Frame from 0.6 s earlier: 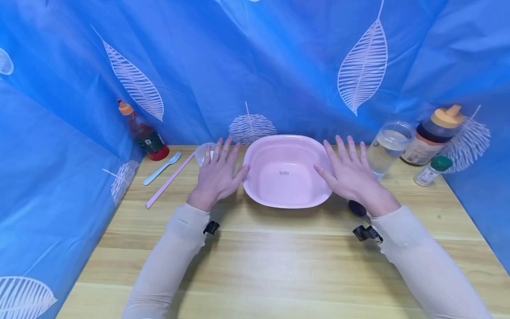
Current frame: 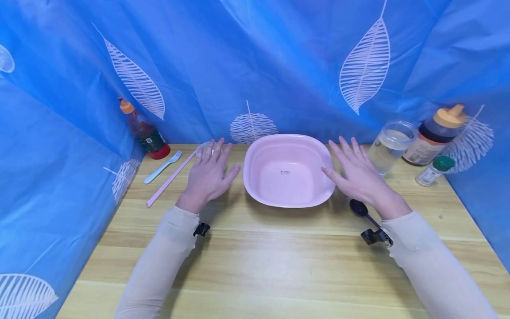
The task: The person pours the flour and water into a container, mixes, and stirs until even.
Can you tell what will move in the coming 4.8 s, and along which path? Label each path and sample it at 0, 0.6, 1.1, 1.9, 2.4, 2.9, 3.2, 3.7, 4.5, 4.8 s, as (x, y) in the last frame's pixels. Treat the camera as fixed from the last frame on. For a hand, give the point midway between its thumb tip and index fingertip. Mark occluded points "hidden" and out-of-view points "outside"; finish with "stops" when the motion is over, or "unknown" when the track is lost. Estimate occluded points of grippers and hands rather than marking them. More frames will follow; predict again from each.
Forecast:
small clear cup of flour: (206, 153) (206, 153) (206, 153) (210, 158) (211, 157) (211, 157) (212, 158) (213, 158) (220, 158) (227, 156)
left hand: (234, 154) (217, 152) (200, 150) (202, 156) (208, 155) (209, 156) (211, 156) (213, 156) (219, 157) (226, 156)
right hand: (328, 153) (334, 152) (340, 153) (331, 158) stops

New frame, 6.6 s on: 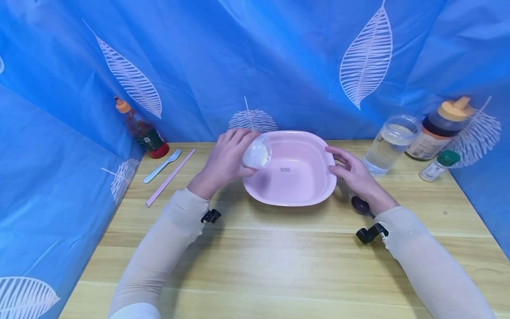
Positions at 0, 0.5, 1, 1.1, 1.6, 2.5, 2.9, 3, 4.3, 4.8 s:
small clear cup of flour: (257, 153) (261, 154) (265, 157) stops
left hand: (258, 153) (263, 154) (270, 157) stops

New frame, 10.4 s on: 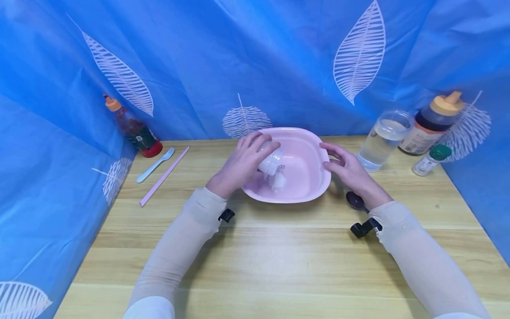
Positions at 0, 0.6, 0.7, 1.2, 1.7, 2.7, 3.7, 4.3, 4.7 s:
small clear cup of flour: (269, 160) (269, 162) (268, 161) (265, 157) (256, 150) (224, 149) (201, 154) stops
left hand: (273, 160) (273, 161) (273, 161) (268, 156) (257, 148) (227, 143) (202, 149) (197, 151) (183, 148)

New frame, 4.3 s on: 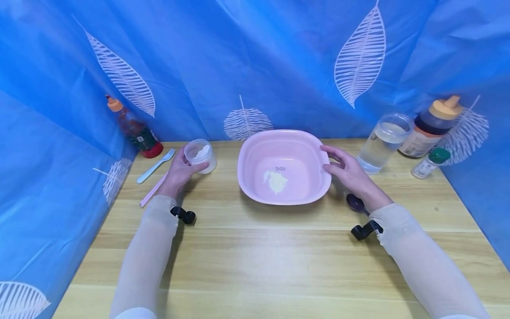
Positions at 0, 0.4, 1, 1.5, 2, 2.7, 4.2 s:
left hand: (198, 152) (184, 149) (187, 141) (210, 145) (232, 156) (242, 162) (242, 162)
right hand: (323, 155) (323, 154) (323, 154) (323, 154) (323, 154) (326, 154) (379, 162)

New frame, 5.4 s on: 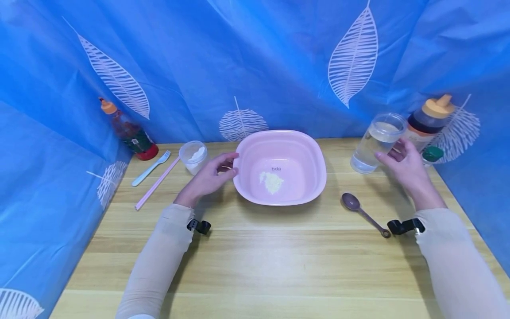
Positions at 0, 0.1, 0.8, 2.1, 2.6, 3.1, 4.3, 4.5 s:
tall clear cup of water: (379, 143) (379, 143) (378, 142) (374, 145) (368, 146) (356, 152) (342, 158) (342, 159)
right hand: (389, 141) (386, 139) (381, 136) (376, 138) (368, 140) (354, 147) (341, 157) (340, 157)

